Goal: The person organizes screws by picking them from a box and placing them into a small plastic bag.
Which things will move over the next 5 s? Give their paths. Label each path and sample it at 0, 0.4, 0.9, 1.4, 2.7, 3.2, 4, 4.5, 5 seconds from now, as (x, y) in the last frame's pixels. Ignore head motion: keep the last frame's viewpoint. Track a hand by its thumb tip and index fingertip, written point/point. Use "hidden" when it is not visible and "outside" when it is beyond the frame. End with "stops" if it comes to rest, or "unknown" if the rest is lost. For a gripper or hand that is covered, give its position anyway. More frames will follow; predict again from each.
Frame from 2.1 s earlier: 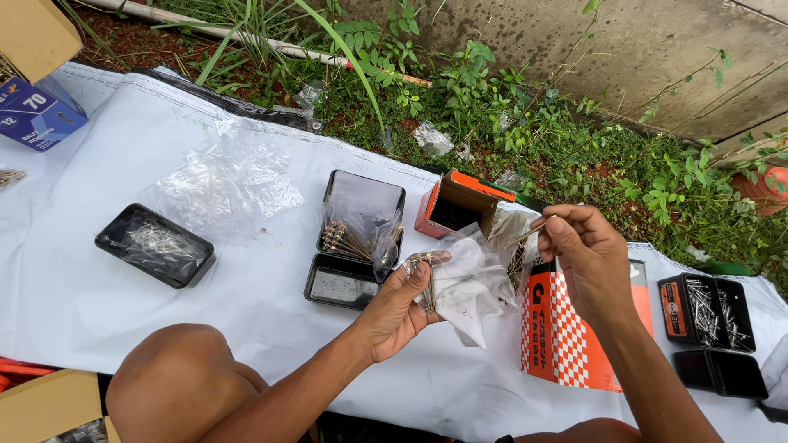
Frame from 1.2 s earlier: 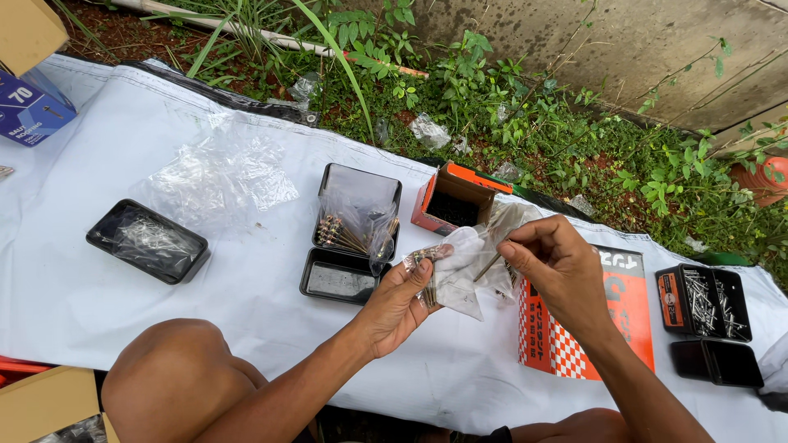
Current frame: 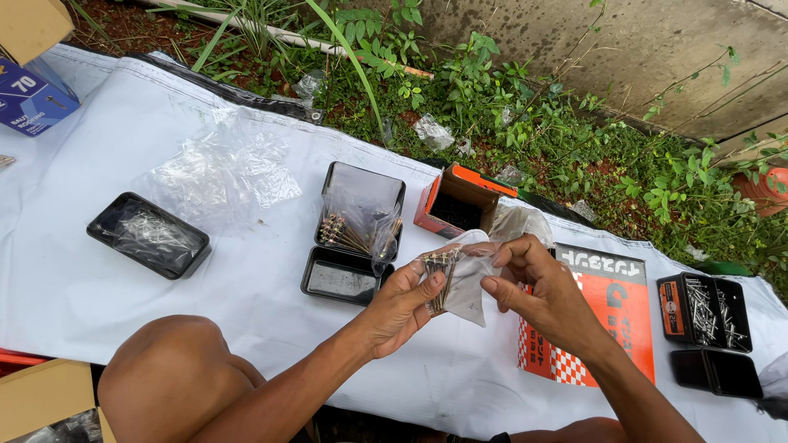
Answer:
small clear plastic bag of screws: (448, 273) (450, 278) (440, 283) (444, 296) (444, 283) (440, 282) (434, 278) (438, 284) (440, 276)
white wiping cloth: (468, 278) (468, 283) (467, 286) (469, 301) (467, 286) (468, 283) (467, 268) (471, 263) (475, 274)
long metal screw: hidden hidden hidden hidden hidden (476, 278) (482, 302) (511, 280) (547, 252)
left hand: (443, 270)/(456, 250) (451, 277)/(458, 256) (447, 281)/(450, 267) (450, 292)/(455, 283) (446, 277)/(454, 267) (446, 275)/(450, 271) (435, 268)/(453, 258) (441, 273)/(459, 266) (437, 270)/(460, 258)
right hand: (486, 283)/(494, 270) (488, 285)/(496, 269) (506, 281)/(511, 271) (501, 273)/(508, 268) (469, 285)/(478, 257) (478, 273)/(487, 256) (495, 277)/(499, 275) (496, 269)/(500, 267) (587, 247)/(598, 240)

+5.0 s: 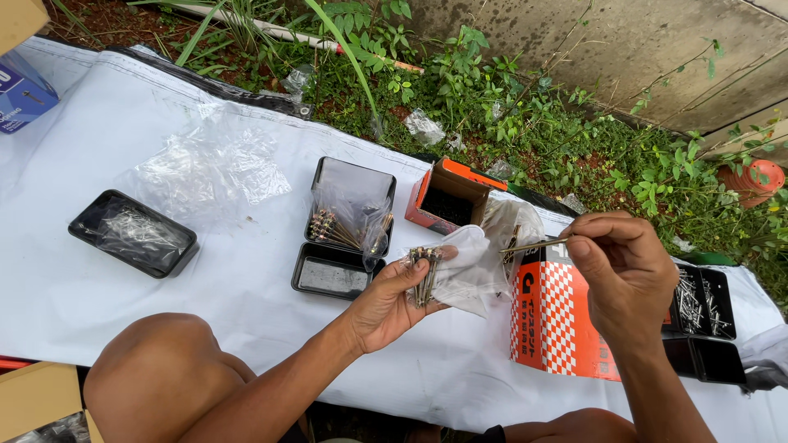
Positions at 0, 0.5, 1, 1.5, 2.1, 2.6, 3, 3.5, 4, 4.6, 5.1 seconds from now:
small clear plastic bag of screws: (431, 271) (434, 274) (430, 268) (430, 266) (428, 257) (432, 261) (439, 264) (423, 277) (400, 242) (377, 234) (369, 239)
white wiping cloth: (465, 268) (470, 274) (461, 267) (456, 268) (453, 257) (459, 262) (465, 266) (443, 302) (373, 284) (358, 269) (322, 282)
long metal screw: (537, 245) (478, 270) (471, 279) (456, 271) (451, 259) (449, 272) hidden hidden hidden hidden hidden
left hand: (427, 264)/(451, 252) (436, 265)/(454, 257) (432, 264)/(446, 240) (429, 263)/(441, 244) (430, 261)/(439, 237) (430, 264)/(443, 242) (439, 267)/(445, 252) (443, 284)/(445, 284) (381, 278)/(350, 265) (362, 241)/(349, 241) (386, 329)/(374, 321)
right hand: (575, 239)/(586, 232) (515, 259)/(525, 250) (493, 254)/(495, 251) (482, 264)/(481, 245) (476, 259)/(474, 234) (477, 268)/(487, 223) (479, 268)/(515, 206) (448, 262)/(447, 255) (421, 224)/(421, 225) (387, 229)/(383, 227) (384, 241)/(359, 221)

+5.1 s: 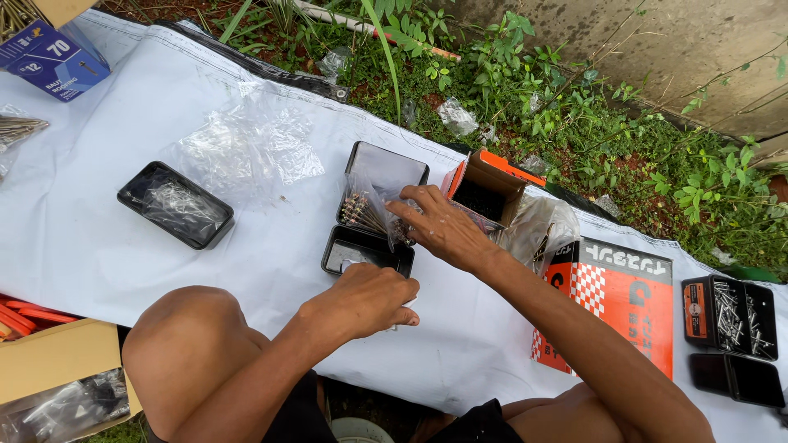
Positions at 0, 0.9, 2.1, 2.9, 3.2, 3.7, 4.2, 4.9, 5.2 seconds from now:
small clear plastic bag with few screws: hidden hidden hidden (468, 224) (453, 258) (463, 240) (440, 226) (448, 242) (446, 243)
white wiping cloth: (351, 266) (359, 267) (423, 272) (378, 199) (468, 260) (471, 249) (464, 236) (469, 254) (469, 254)
left hand: (412, 318)/(400, 309) (413, 319)/(402, 306) (458, 321)/(447, 317) (356, 181)/(365, 162) (473, 261)/(466, 248) (467, 238)/(462, 242) (432, 214)/(435, 219) (445, 232)/(445, 238) (445, 232)/(443, 238)
right hand: (414, 230)/(391, 208) (424, 221)/(440, 225) (406, 151)/(409, 155) (478, 220)/(485, 219) (469, 262)/(476, 259) (497, 243)/(499, 246) (542, 256)/(542, 247) (521, 253)/(523, 254) (519, 264)/(526, 260)

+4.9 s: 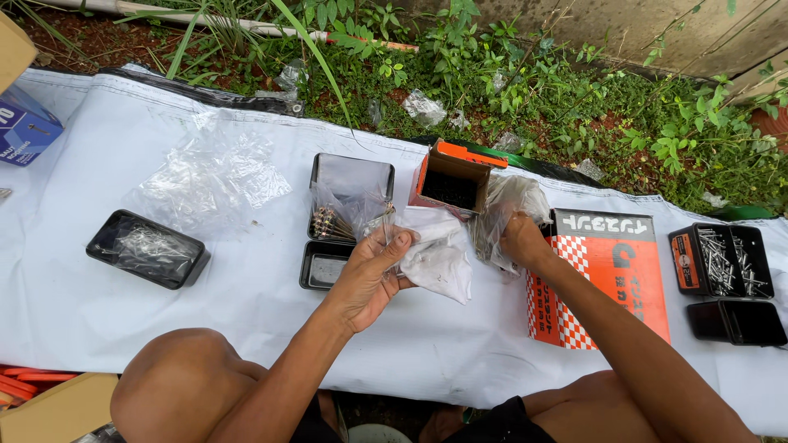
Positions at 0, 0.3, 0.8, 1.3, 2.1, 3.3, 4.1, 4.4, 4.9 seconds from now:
small clear plastic bag with few screws: (411, 244) (409, 245) (410, 244) (404, 236) (438, 276) (442, 282) (437, 271) (442, 280) (427, 268)
white wiping cloth: (435, 252) (434, 253) (435, 251) (427, 239) (449, 275) (452, 275) (448, 268) stops
long metal screw: hidden hidden hidden hidden hidden hidden (473, 245) (488, 229) (513, 200)
left hand: (406, 235)/(409, 240) (406, 235)/(407, 241) (405, 236)/(407, 242) (402, 234)/(405, 240) (428, 262)/(432, 270) (435, 265)/(435, 275) (425, 255)/(426, 266) (434, 264)/(435, 273) (419, 254)/(426, 260)
right hand: (502, 236)/(504, 237) (504, 246)/(511, 242) (501, 238)/(506, 245) (548, 233)/(555, 237) (461, 272)/(465, 269) (460, 273)/(461, 259) (481, 245)/(477, 248) (470, 249)/(469, 259) (553, 172)/(532, 191)

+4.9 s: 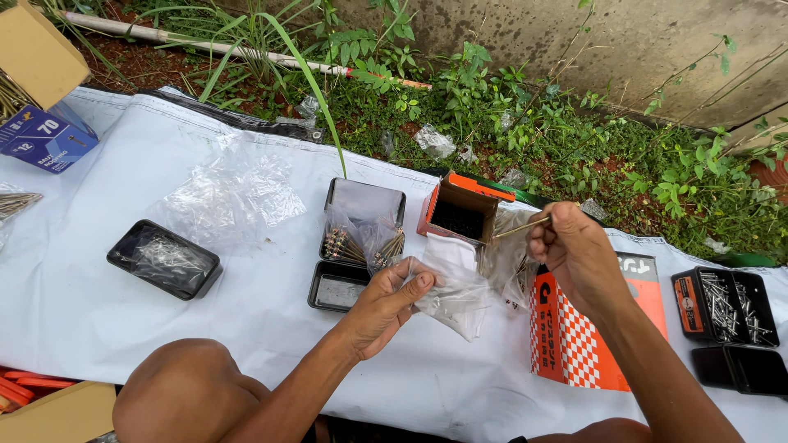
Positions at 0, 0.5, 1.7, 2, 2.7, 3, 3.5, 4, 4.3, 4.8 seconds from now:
small clear plastic bag with few screws: (436, 288) (423, 270) (448, 284) (443, 281) (453, 289) (450, 291) (444, 293) (451, 281) (449, 277) (446, 270)
white wiping cloth: (456, 285) (444, 269) (451, 301) (448, 295) (453, 313) (452, 317) (451, 310) (457, 293) (457, 294) (452, 285)
long metal screw: (521, 228) (513, 275) (466, 291) (460, 293) (469, 290) (460, 287) (449, 286) (440, 278) hidden hidden
left hand: (429, 274)/(435, 280) (421, 265)/(424, 272) (435, 275)/(440, 281) (433, 273)/(439, 277) (451, 294)/(444, 285) (455, 302)/(446, 287) (452, 297)/(450, 279) (441, 289)/(450, 271) (444, 293)/(454, 275) (428, 272)/(438, 262)
right hand: (559, 203)/(538, 220) (549, 259)/(543, 265) (484, 262)/(479, 275) (479, 266)/(474, 277) (486, 258)/(483, 270) (475, 263)/(468, 274) (460, 291)/(452, 265) (469, 289)/(464, 262) (475, 287)/(470, 279) (480, 279)/(479, 279)

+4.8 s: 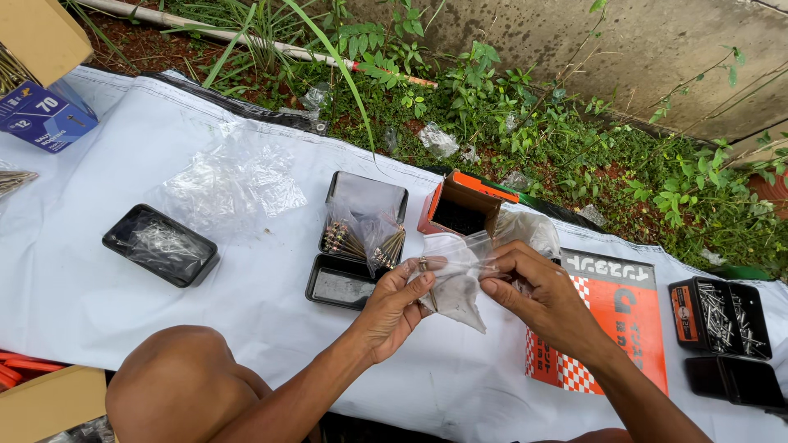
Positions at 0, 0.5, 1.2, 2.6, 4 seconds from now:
small clear plastic bag with few screws: (451, 271) (444, 267) (438, 266) (447, 292) (444, 288)
long metal screw: hidden hidden hidden (460, 295) (553, 255)
left hand: (432, 272)/(442, 262) (421, 264)/(434, 256) (423, 266)/(434, 255) (431, 275)/(449, 272) (428, 274)/(448, 277)
right hand: (485, 281)/(484, 281) (497, 281)/(493, 282) (501, 281)/(505, 269) (476, 291)/(486, 283) (588, 233)/(591, 234)

